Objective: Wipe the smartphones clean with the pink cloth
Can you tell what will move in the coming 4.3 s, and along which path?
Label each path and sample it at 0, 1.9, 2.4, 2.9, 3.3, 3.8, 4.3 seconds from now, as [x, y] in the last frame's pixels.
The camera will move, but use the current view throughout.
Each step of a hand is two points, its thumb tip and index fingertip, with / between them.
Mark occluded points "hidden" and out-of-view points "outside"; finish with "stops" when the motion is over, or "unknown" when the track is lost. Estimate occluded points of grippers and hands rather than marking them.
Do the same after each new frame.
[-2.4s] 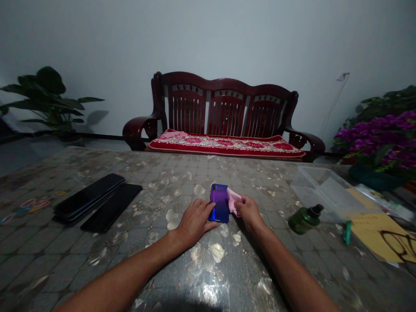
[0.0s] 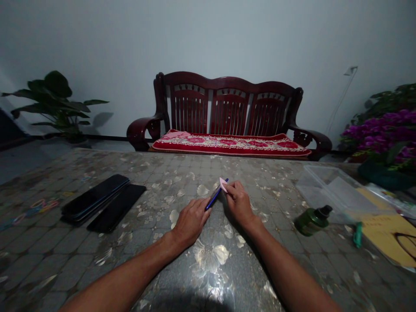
blue-purple smartphone: [216, 196] [210, 198] [210, 200] [206, 200] [205, 202] stops
pink cloth: [224, 185] [222, 207] [221, 209] [221, 208] [232, 192] [217, 194] [216, 196]
left hand: [208, 209]/[212, 200] [215, 199]/[216, 193] [215, 205]/[223, 188] [213, 204]/[218, 190] [209, 204]/[215, 190] stops
right hand: [228, 191]/[218, 187] [215, 197]/[214, 197] [213, 197]/[214, 199] [215, 199]/[214, 200] [228, 190]/[228, 188] [219, 203]/[212, 206] [221, 206]/[210, 208]

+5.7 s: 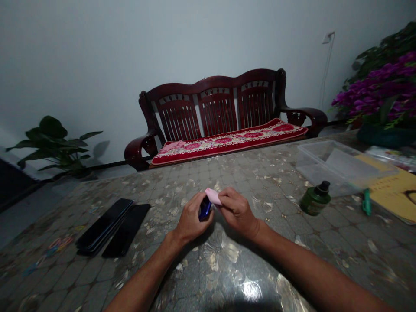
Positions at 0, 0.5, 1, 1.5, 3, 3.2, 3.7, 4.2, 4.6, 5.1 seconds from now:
blue-purple smartphone: [205, 208] [207, 207] [205, 205] [205, 204] [213, 219] [215, 218] [218, 215] [203, 200] [212, 204] [224, 215]
pink cloth: [213, 197] [216, 194] [223, 195] [221, 192] [229, 197] [230, 199] [223, 197] [227, 194] [232, 189] [217, 189]
left hand: [210, 211]/[213, 197] [212, 210]/[214, 196] [210, 208]/[212, 193] [208, 208]/[211, 193] [223, 222]/[233, 213] [221, 221]/[230, 212] [216, 220]/[222, 208] [196, 196]/[195, 195] [196, 195]/[193, 188] [211, 224]/[212, 210]
right hand: [220, 205]/[211, 209] [222, 201]/[217, 204] [220, 196]/[219, 194] [217, 193]/[218, 189] [224, 199]/[224, 197] [225, 199]/[225, 198] [223, 203]/[220, 203] [222, 196]/[221, 193] [229, 192]/[228, 191] [226, 195]/[222, 195]

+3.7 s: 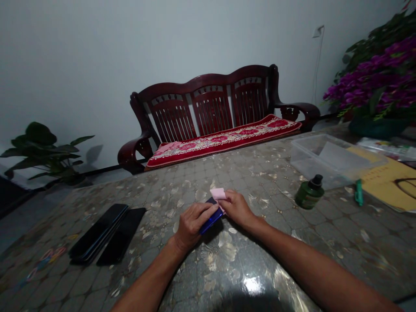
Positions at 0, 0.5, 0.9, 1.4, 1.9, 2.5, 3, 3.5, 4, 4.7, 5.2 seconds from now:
blue-purple smartphone: [211, 216] [198, 201] [208, 204] [220, 215] [223, 216] [215, 207] stops
pink cloth: [218, 196] [223, 193] [227, 188] [213, 189] [217, 183] [224, 197] [229, 186] [225, 191] [216, 187] [208, 190] [203, 193]
left hand: [212, 220]/[218, 207] [191, 197]/[191, 196] [191, 196]/[188, 189] [208, 224]/[209, 210] [207, 238]/[217, 224] [217, 237]/[219, 238] [220, 242]/[226, 242] [222, 241]/[226, 242] [213, 236]/[218, 233] [211, 230]/[218, 221] [209, 230]/[217, 223]
right hand: [219, 202]/[216, 203] [218, 195]/[217, 193] [225, 191]/[223, 190] [222, 194]/[218, 194] [219, 188]/[215, 190] [228, 200]/[225, 204] [232, 191]/[231, 193] [225, 194]/[225, 197] [218, 191]/[217, 194] [210, 194]/[208, 195] [206, 195]/[204, 196]

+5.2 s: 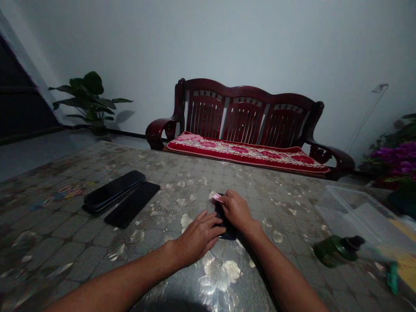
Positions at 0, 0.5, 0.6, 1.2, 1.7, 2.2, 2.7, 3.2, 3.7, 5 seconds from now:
pink cloth: [218, 198] [230, 199] [231, 196] [234, 194] [229, 199] [231, 199] [229, 199] [232, 202] [228, 204] [220, 205]
right hand: [221, 200]/[217, 200] [233, 195]/[227, 189] [231, 198]/[227, 188] [239, 199]/[233, 196] [237, 202]/[229, 199] [239, 202]/[233, 200] [237, 205]/[230, 203] [240, 209]/[232, 207] [237, 212]/[228, 210] [228, 209]/[221, 209]

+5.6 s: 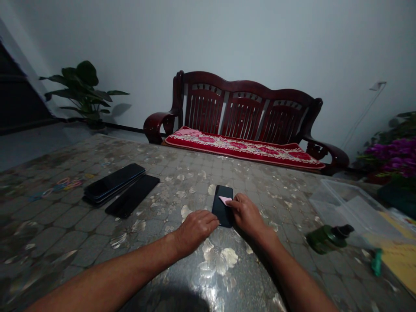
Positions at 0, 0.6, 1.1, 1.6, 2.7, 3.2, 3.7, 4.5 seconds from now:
pink cloth: [226, 200] [222, 208] [222, 206] [222, 208] [220, 201] [215, 196] [214, 211] [227, 198]
right hand: [234, 206]/[225, 204] [232, 216]/[222, 215] [232, 213]/[223, 212] [234, 215]/[223, 214] [230, 209]/[222, 207] [223, 202]/[216, 202] [227, 215]/[215, 216] [235, 207]/[227, 203]

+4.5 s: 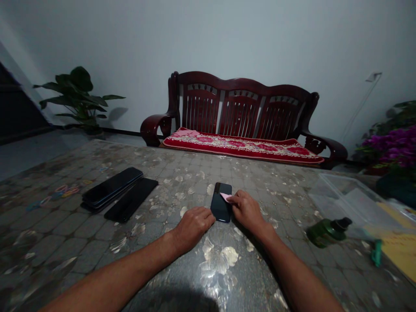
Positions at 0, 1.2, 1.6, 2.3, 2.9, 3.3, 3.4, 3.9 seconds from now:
pink cloth: [227, 198] [229, 198] [234, 182] [229, 182] [223, 185] [232, 191] [231, 191] [232, 188]
left hand: [211, 220]/[211, 224] [213, 217]/[218, 203] [208, 212]/[215, 200] [209, 210]/[214, 200] [208, 209]/[214, 199] [208, 206]/[212, 199] [207, 205]/[211, 200] [208, 200]/[211, 194]
right hand: [235, 206]/[227, 202] [228, 198]/[229, 194] [237, 187]/[232, 184] [235, 191]/[226, 185] [229, 197]/[220, 190] [232, 188]/[228, 187] stops

